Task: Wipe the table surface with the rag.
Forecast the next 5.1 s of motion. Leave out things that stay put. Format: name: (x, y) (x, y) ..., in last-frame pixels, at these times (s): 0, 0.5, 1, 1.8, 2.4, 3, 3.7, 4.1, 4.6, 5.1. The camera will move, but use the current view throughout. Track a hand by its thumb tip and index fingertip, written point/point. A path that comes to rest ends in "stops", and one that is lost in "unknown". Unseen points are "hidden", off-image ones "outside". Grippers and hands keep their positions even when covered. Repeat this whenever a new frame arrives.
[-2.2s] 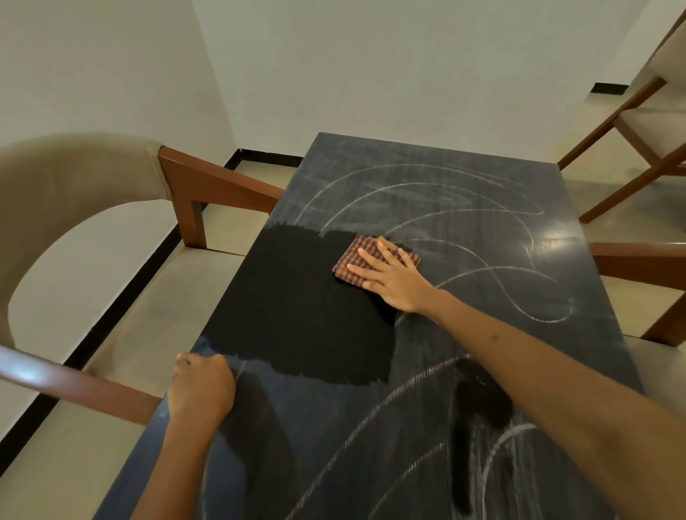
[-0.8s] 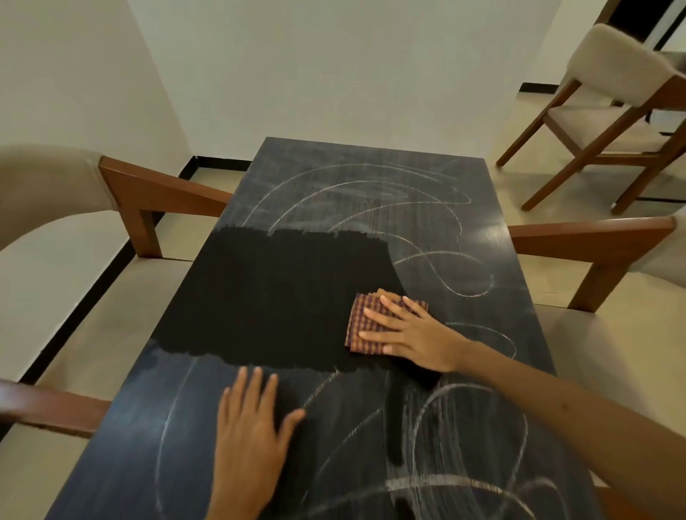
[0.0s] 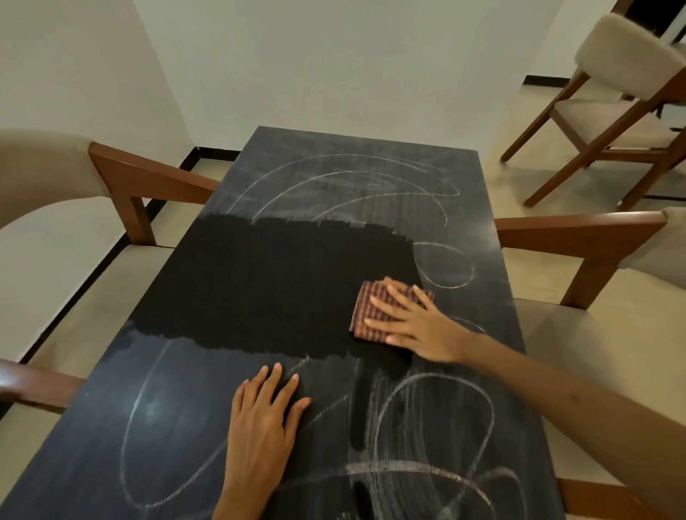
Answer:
red checkered rag: (388, 312) (406, 251) (428, 319) (456, 260) (489, 305) (493, 308) (337, 322) (191, 335) (60, 451) (163, 302)
left hand: (303, 398)/(293, 394) (297, 385)/(295, 389) (301, 385)/(289, 390) (303, 387)/(291, 386) (307, 387)/(289, 384) (291, 404)/(287, 382) (192, 518)/(200, 481) outside outside outside
right hand: (389, 336)/(366, 318) (400, 265)/(387, 251) (433, 344)/(406, 326) (448, 275)/(436, 261) (494, 324)/(467, 309) (493, 335)/(470, 311) (346, 333)/(345, 319) (173, 362)/(160, 339) (47, 506)/(11, 485) (136, 322)/(133, 301)

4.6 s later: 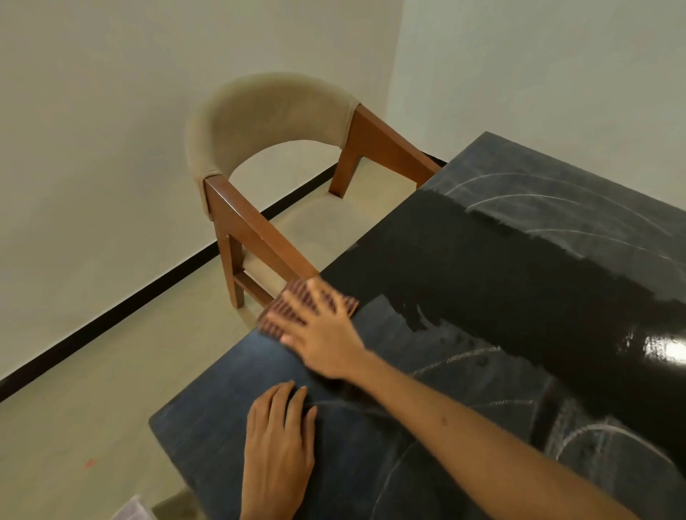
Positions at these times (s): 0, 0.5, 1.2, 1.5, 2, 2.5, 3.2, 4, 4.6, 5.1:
red checkered rag: (304, 310) (390, 243) (363, 317) (451, 287) (385, 391) (497, 335) (557, 360) (571, 450) outside outside
left hand: (311, 406)/(298, 394) (309, 404)/(301, 412) (334, 437)/(329, 444) (330, 439)/(324, 454) (335, 437)/(323, 452) (335, 447)/(328, 464) (327, 446)/(325, 463) (323, 445)/(316, 460) (325, 446)/(320, 457) (322, 435)/(312, 448)
right hand: (287, 341)/(273, 314) (368, 248)/(366, 232) (346, 342)/(336, 322) (428, 293)/(427, 274) (371, 421)/(354, 393) (468, 345)/(463, 318) (531, 365)/(526, 336) (553, 481)/(527, 440) outside outside

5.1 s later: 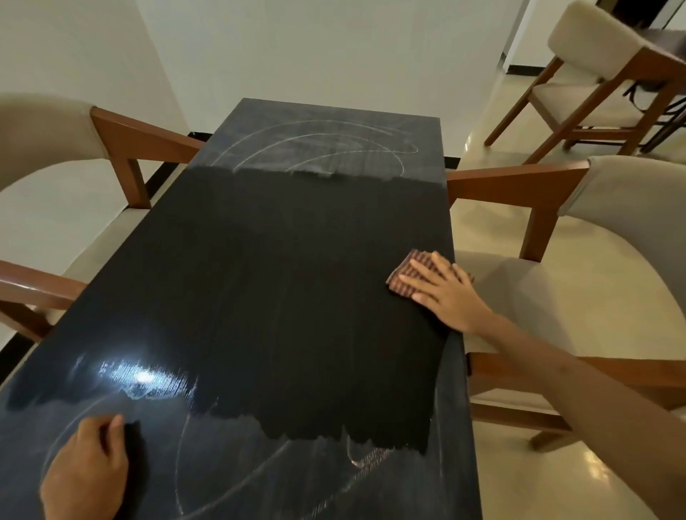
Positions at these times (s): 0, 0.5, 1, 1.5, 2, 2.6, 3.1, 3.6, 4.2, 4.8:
red checkered rag: (424, 276) (435, 393) (424, 390) (438, 392) (421, 385) (261, 364) (1, 401) (126, 400) outside (94, 398)
left hand: (113, 418)/(108, 434) (111, 423)/(106, 442) (117, 423)/(114, 436) (121, 442)/(122, 448) (115, 442)/(122, 448) (71, 460)/(77, 456) outside outside outside outside
right hand: (418, 291)/(405, 273) (428, 427)/(408, 403) (448, 355)/(432, 361) (408, 387)/(424, 374) (380, 379)/(430, 373) (219, 372)/(262, 351) outside (76, 430)/(117, 386) outside (64, 434)/(74, 392)

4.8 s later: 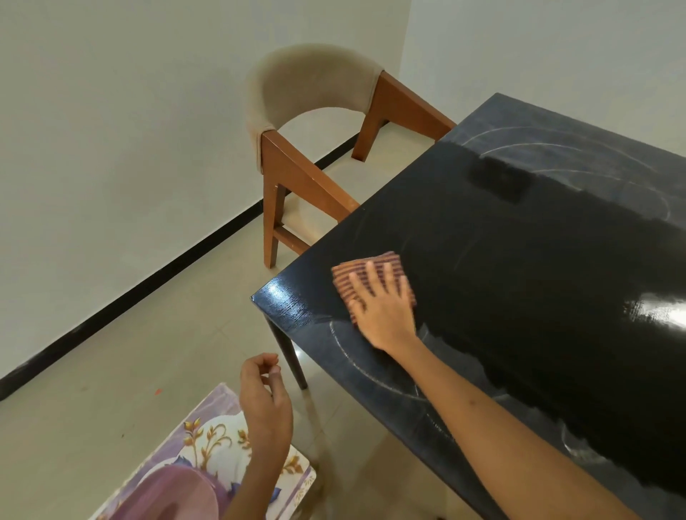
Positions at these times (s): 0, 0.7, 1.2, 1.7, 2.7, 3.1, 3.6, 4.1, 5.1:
red checkered rag: (372, 284) (443, 320) (397, 386) (484, 367) (534, 480) (608, 456) outside (675, 493) outside
left hand: (272, 368)/(274, 359) (312, 370)/(300, 346) (311, 363)/(299, 345) (319, 363)/(301, 344) (355, 373)/(323, 360) (354, 371)/(322, 359) (380, 373)/(340, 362) (463, 381)/(428, 354) outside
right hand: (355, 297)/(355, 273) (429, 332)/(424, 303) (389, 414)/(374, 381) (467, 388)/(460, 354) outside/(508, 471) (600, 485)/(577, 435) outside (671, 518)/(640, 466) outside

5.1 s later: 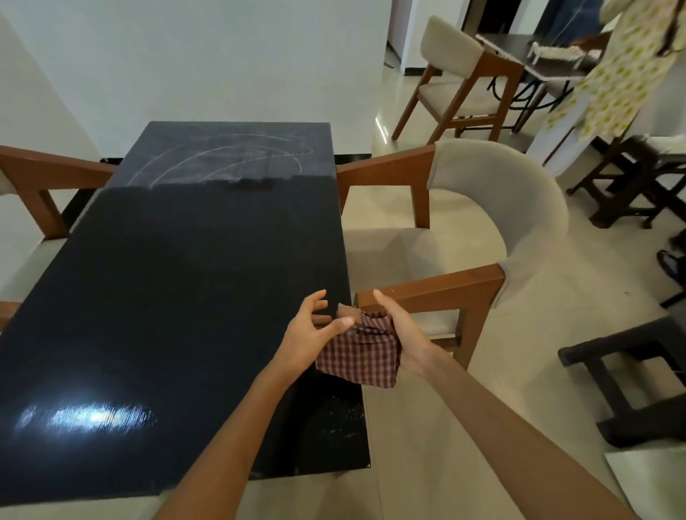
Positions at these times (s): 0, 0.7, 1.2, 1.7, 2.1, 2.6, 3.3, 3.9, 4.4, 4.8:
red checkered rag: (360, 347) (407, 253) (454, 194) (439, 139) (417, 125) (403, 113) (366, 110) (334, 97) (273, 115) (240, 130)
left hand: (350, 316)/(326, 288) (392, 239)/(371, 219) (443, 194)/(421, 174) (427, 141)/(406, 125) (409, 126)/(387, 113) (402, 115)/(377, 105) (368, 112)/(346, 107) (337, 97)/(317, 93) (279, 116)/(259, 117) (250, 130)/(233, 135)
right hand: (372, 296)/(354, 322) (417, 222)/(413, 235) (465, 183)/(458, 177) (449, 129)/(441, 126) (423, 116)/(413, 117) (404, 103)/(395, 106) (365, 102)/(357, 104) (330, 90)/(322, 92) (267, 108)/(261, 112) (232, 126)/(229, 132)

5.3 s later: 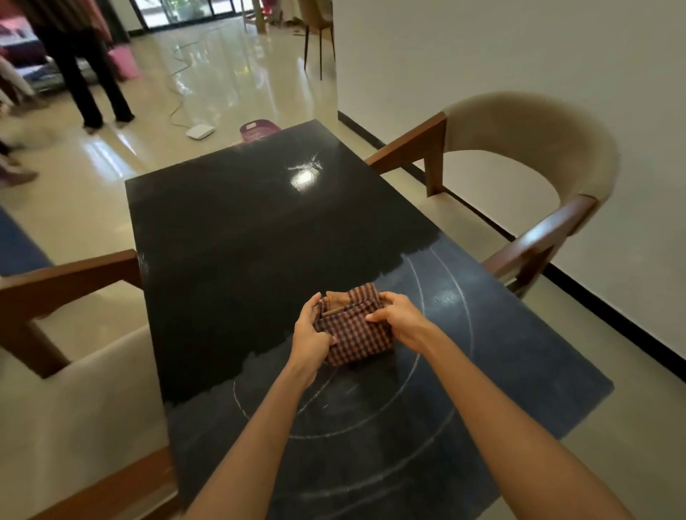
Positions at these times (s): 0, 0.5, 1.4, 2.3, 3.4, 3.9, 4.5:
red checkered rag: (355, 324) (384, 291) (387, 279) (401, 265) (403, 294) (476, 281) (399, 324)
left hand: (329, 341)/(319, 294) (366, 310)/(349, 273) (354, 331)/(349, 307) (348, 323)/(341, 315) (345, 327)/(339, 314) (343, 358)/(336, 344) (342, 355)/(335, 340)
right hand: (368, 321)/(363, 301) (393, 279)/(395, 264) (378, 295)/(369, 278) (392, 275)/(383, 257) (397, 310)/(383, 288) (460, 287)/(463, 265) (388, 354)/(381, 325)

